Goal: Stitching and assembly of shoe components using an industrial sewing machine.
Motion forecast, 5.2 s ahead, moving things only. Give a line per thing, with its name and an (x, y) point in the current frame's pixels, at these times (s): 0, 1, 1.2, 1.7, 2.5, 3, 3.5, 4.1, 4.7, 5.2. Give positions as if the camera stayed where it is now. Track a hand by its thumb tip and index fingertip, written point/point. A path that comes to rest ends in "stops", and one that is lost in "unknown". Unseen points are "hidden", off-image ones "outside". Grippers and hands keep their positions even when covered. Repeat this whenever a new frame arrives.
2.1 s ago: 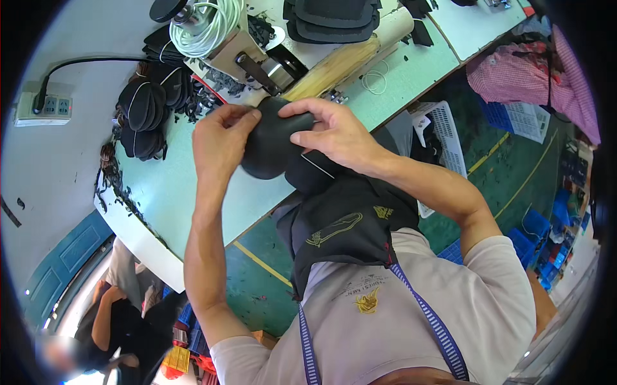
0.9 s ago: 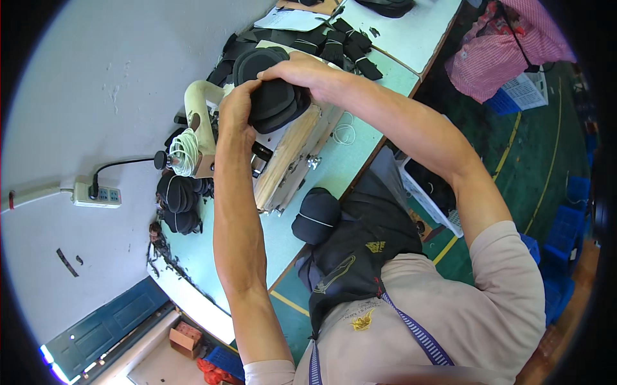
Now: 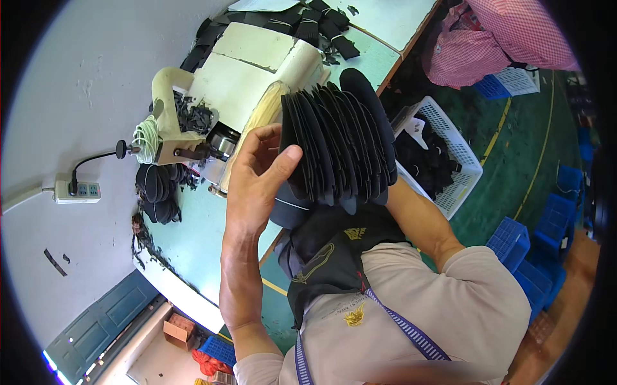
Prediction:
stack of black shoe pieces with gray edges: (337, 142) (304, 198) (294, 229) (316, 256) (312, 254) (285, 219) (261, 236) (208, 226) (306, 214) (355, 173)
white rubber band: (318, 114) (318, 114) (318, 114) (318, 114) (318, 112) (323, 146) (330, 207) (324, 227) (391, 195) (364, 175)
left hand: (299, 146)/(286, 127) (287, 216)/(272, 179) (291, 242)/(275, 202) (316, 268)/(308, 221) (304, 281)/(302, 230) (270, 254)/(277, 204) (257, 281)/(261, 207) (229, 217)/(251, 199) (328, 228)/(330, 191) (378, 185)/(353, 158)
right hand: (360, 127)/(329, 128) (307, 202)/(315, 152) (318, 201)/(313, 168) (306, 193)/(299, 185) (328, 125)/(327, 120) (299, 208)/(282, 183) (358, 151)/(334, 181) (380, 189)/(383, 194) (413, 204)/(354, 177) (395, 190)/(415, 154)

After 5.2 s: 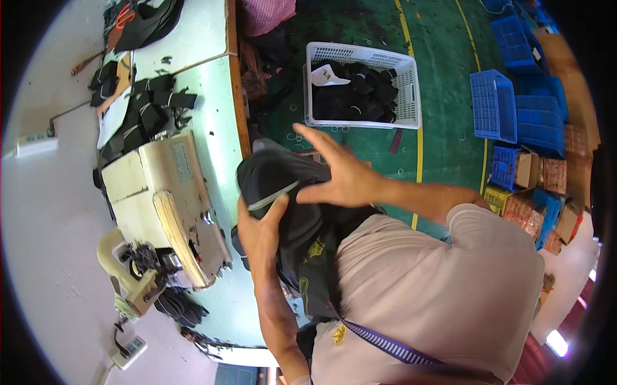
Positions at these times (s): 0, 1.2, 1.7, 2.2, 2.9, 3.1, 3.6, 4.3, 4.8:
banded bundle of black shoe pieces: (238, 243) (251, 253) (248, 244) (245, 246) (251, 250) (249, 243) (228, 272) stops
bundle of black shoe pieces: (168, 304) (168, 304) (168, 304) (168, 304) (171, 309) (160, 303) (177, 361) (220, 367) (244, 346)
white rubber band: hidden (162, 306) (162, 306) (162, 306) (165, 308) (156, 299) (174, 316) (232, 357) (235, 329)
left hand: (289, 196)/(259, 185) (225, 297)/(219, 296) (173, 310)/(171, 307) (200, 321)/(206, 320) (176, 300)/(189, 307) (168, 286)/(179, 302) (213, 320)/(187, 329) (249, 322)/(249, 297) (273, 323)/(268, 289)
right hand: (302, 192)/(292, 143) (263, 234)/(260, 207) (266, 228)/(259, 205) (261, 234)/(257, 213) (257, 234)/(255, 212) (257, 232)/(254, 209) (219, 252)/(237, 268) (251, 308)/(231, 307) (249, 283)/(264, 279)

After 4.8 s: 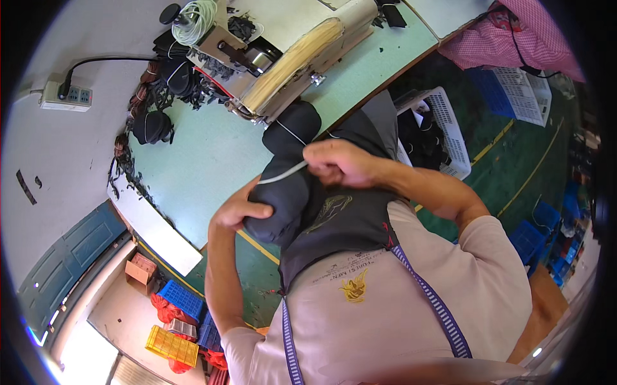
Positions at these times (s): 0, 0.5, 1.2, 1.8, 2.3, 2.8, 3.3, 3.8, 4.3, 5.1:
bundle of black shoe pieces: (280, 199) (296, 136) (259, 128) stops
white rubber band: (284, 174) (336, 88) (319, 82) stops
black shoe piece: hidden hidden (288, 132) (269, 97) (274, 105) (285, 106) (277, 77) (292, 9) stops
left hand: (270, 209)/(279, 178) (297, 156)/(280, 125) (273, 132)/(270, 127) (244, 80)/(239, 82) (246, 96)/(245, 93) (253, 92)/(254, 91) (249, 82)/(243, 84) (262, 147)/(256, 141) (244, 85)/(240, 88) (241, 88)/(237, 85)
right hand: (308, 155)/(322, 166) (341, 86)/(342, 82) (288, 130)/(270, 104) (273, 77)/(269, 75) (276, 96)/(267, 88) (283, 99)/(274, 83) (286, 60)/(283, 38) (302, 88)/(285, 91) (279, 84)/(269, 79) (276, 92)/(267, 87)

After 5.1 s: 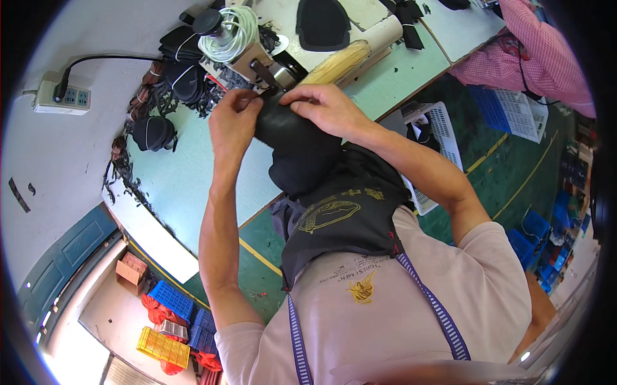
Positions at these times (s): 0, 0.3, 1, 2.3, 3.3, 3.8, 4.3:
black shoe piece: (291, 125) (308, 111) (313, 45) (325, 22) (325, 22) (325, 22) hidden
black shoe piece: hidden hidden hidden (312, 110) (301, 123) (293, 104) (324, 19)
left hand: (258, 101)/(253, 97) (271, 103)/(269, 101) (265, 114)/(259, 114) (274, 108)/(269, 102) (269, 107)/(269, 108) (266, 92)/(258, 92) (278, 166)/(269, 159)
right hand: (296, 110)/(286, 103) (312, 104)/(302, 87) (330, 52)/(330, 29) (315, 101)/(301, 90) (302, 120)/(297, 100) (296, 99)/(292, 84) (335, 89)/(315, 88)

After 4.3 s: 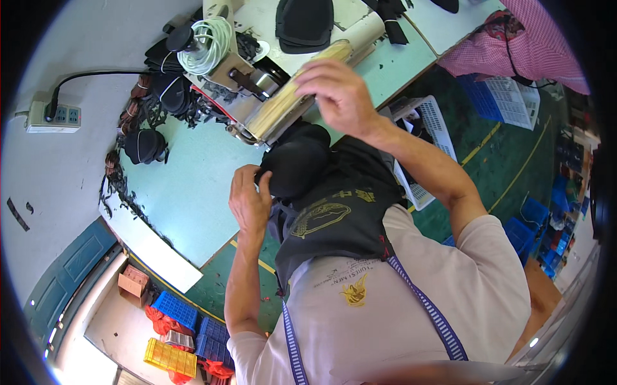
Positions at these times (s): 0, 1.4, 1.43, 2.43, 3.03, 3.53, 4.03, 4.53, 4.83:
black shoe piece: hidden (293, 108) (293, 108) (293, 56) (307, 19) stops
black shoe piece: hidden hidden hidden hidden (286, 149) (283, 100) (277, 130) (270, 134) (280, 97)
left hand: (268, 173)/(259, 166) (253, 102)/(249, 100) (252, 104)/(250, 102) (246, 125)/(242, 126) (260, 144)/(260, 137) (250, 99)/(244, 101) (243, 112)/(238, 109) (251, 114)/(249, 114) (248, 105)/(241, 105)
right hand: (320, 92)/(300, 93) (295, 101)/(285, 91) (297, 101)/(286, 90) (317, 41)/(315, 20) (293, 136)/(281, 137) (292, 90)/(281, 82) (281, 118)/(271, 107) (281, 131)/(272, 116) (290, 91)/(284, 65)

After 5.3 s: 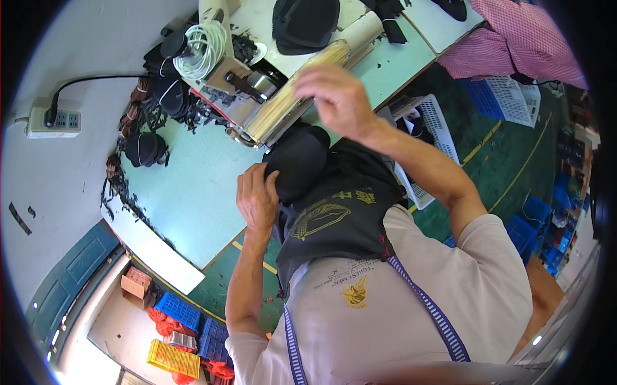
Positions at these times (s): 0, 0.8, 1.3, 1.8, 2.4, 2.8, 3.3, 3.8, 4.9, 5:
black shoe piece: hidden (281, 108) (278, 135) (291, 109) (267, 130) (315, 4) (313, 11) (319, 113) (307, 1) (307, 1)
left hand: (275, 173)/(266, 164) (249, 100)/(243, 102) (248, 120)/(247, 113) (252, 101)/(250, 103) (249, 103)/(243, 104) (263, 126)/(260, 128) (274, 135)/(271, 137) (287, 137)/(273, 116) (286, 172)/(273, 162) (284, 172)/(274, 165)
right hand: (319, 91)/(299, 92) (287, 94)/(277, 88) (287, 134)/(272, 122) (298, 108)/(285, 92) (276, 113)/(267, 102) (341, 20)/(322, 11) (320, 41)/(320, 28) (340, 68)/(324, 74) (314, 71)/(293, 71) (304, 122)/(288, 126)

